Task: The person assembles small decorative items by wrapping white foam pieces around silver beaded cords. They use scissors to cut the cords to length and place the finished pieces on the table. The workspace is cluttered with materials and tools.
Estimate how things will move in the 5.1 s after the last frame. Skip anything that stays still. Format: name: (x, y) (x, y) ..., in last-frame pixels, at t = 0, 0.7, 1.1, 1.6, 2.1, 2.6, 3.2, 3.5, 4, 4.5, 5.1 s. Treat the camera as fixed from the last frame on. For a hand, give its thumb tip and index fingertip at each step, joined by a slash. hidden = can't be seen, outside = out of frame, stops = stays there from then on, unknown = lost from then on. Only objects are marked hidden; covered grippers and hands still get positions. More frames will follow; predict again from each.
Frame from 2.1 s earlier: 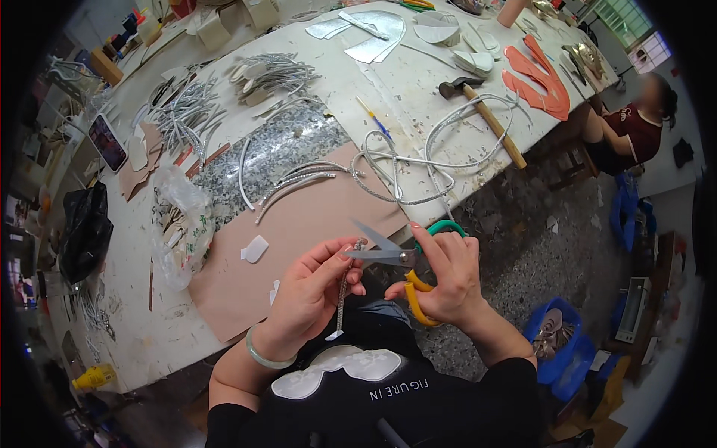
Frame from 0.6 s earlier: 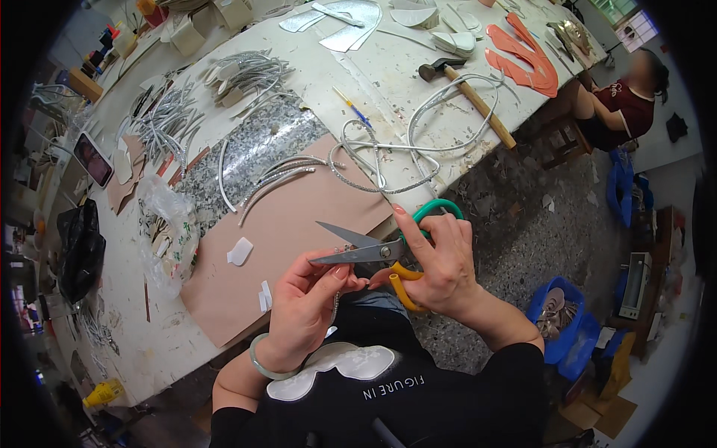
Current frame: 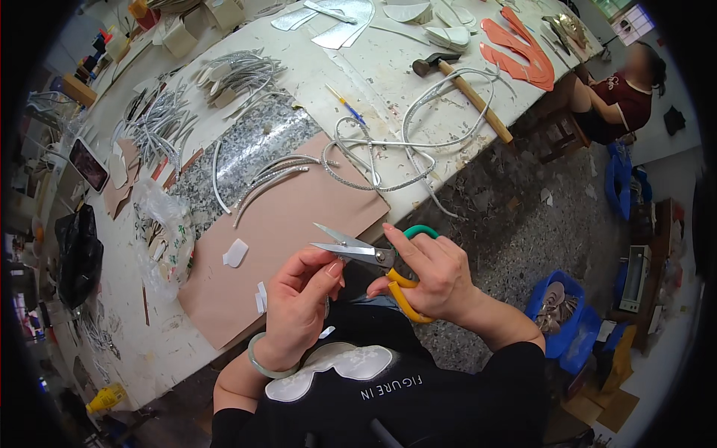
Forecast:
scissors with green and yellow handles: (383, 258) (422, 269) (405, 241) (409, 248) (450, 247) (424, 235) (372, 256) (371, 245) (360, 259) stops
short silver beaded cord: (328, 300) (373, 268) (375, 269) (378, 276) (292, 253) (289, 280) (332, 253) (310, 298) (313, 302) (313, 308) (326, 267)
left hand: (333, 268)/(334, 255) (360, 278)/(369, 263) (369, 279)/(380, 269) (364, 295)/(375, 283) (260, 270)/(265, 269) (278, 249)/(303, 231) (325, 264)/(338, 242) (310, 267)/(321, 245) (315, 274)/(325, 250) (321, 280)/(328, 256) (325, 281)/(332, 262)
right hand: (374, 292)/(391, 228) (406, 285)/(419, 255) (396, 266)/(397, 229) (401, 260)/(397, 233) (429, 265)/(426, 232) (409, 269)/(428, 208) (375, 286)/(398, 218) (373, 279)/(397, 218) (368, 285)/(382, 226) (369, 290)/(380, 231) (365, 291)/(373, 234)

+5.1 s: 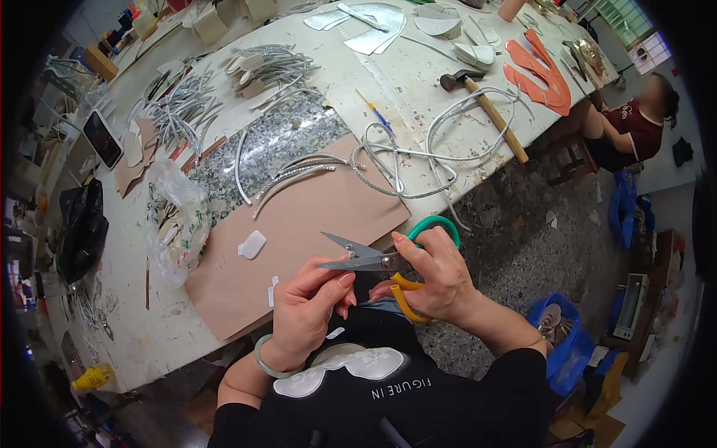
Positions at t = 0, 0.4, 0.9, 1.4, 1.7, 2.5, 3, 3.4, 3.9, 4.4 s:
scissors with green and yellow handles: (387, 262) (388, 267) (415, 275) (450, 283) (515, 220) (388, 72) stops
short silver beaded cord: (347, 267) (327, 312) (375, 270) (362, 291) (339, 289) (269, 258) (265, 248) (257, 249) (262, 224) (260, 249)
clear plastic bag of tabs: (176, 224) (176, 224) (176, 224) (176, 224) (176, 224) (176, 224) (176, 224) (176, 224) (176, 224) (185, 212)
left hand: (345, 280)/(353, 262) (338, 275)/(350, 264) (365, 276)/(375, 270) (364, 277)/(377, 268) (344, 266)/(361, 258) (240, 264)/(247, 249) (221, 278)/(210, 254) (240, 276)/(235, 255) (173, 249)/(166, 239) (181, 227)/(174, 228)
right hand: (381, 293)/(396, 238) (381, 304)/(401, 247) (392, 312)/(425, 259) (440, 289)/(459, 265) (494, 228)/(511, 210) (303, 229)/(289, 204) (272, 250)/(259, 233) (264, 258)/(250, 245) (260, 241)/(254, 224) (261, 265)/(253, 251)

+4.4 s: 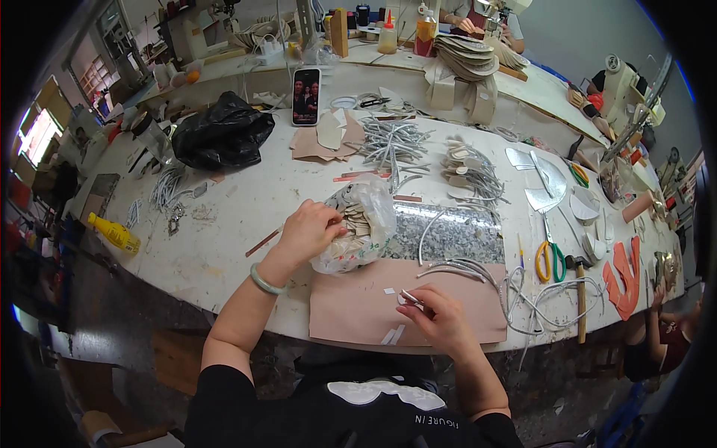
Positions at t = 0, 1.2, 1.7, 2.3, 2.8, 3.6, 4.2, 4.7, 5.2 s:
short silver beaded cord: (412, 299) (359, 230) (384, 245) (367, 307) (420, 307) (399, 305) (392, 320) (392, 321) (422, 340)
clear plastic bag of tabs: (356, 224) (353, 239) stops
beige rounded foam tab: hidden (339, 228) (348, 250) (358, 295) (380, 311) (376, 304) (377, 319) (378, 319) (392, 333)
left hand: (343, 230)/(335, 225) (328, 234)/(330, 226) (342, 258)/(345, 244) (356, 301)/(361, 295) (360, 308)/(366, 312) (366, 313)/(371, 292) (369, 317)/(375, 309) (371, 316)/(376, 308) (381, 311)/(383, 289)
right hand: (403, 310)/(406, 297) (357, 237)/(354, 228) (358, 256)/(354, 241) (373, 306)/(365, 289) (395, 326)/(402, 322) (407, 314)/(396, 299) (397, 325)/(393, 321) (398, 325)/(393, 322) (406, 343)/(410, 340)

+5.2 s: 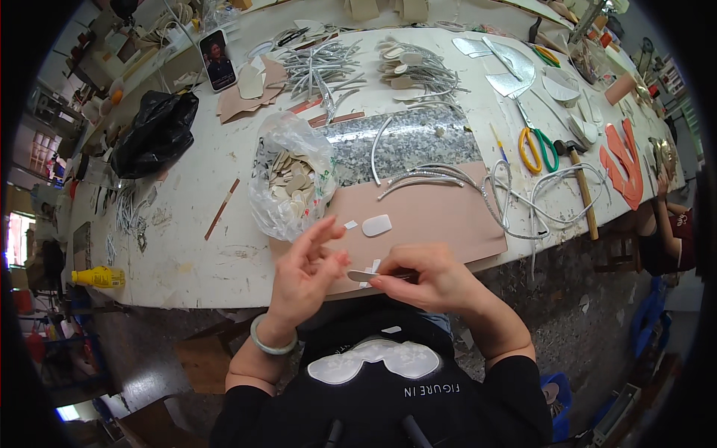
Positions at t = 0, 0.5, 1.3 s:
short silver beaded cord: (399, 274) (424, 267) (407, 269)
white rounded foam tab: (376, 225) (383, 224) (383, 261)
beige rounded foam tab: (361, 276) (395, 272) (379, 276)
left hand: (343, 252)/(339, 226) (377, 232)/(377, 210) (373, 257)/(392, 244)
right hand: (380, 283)/(385, 278) (417, 275)/(408, 261) (414, 270)/(406, 256)

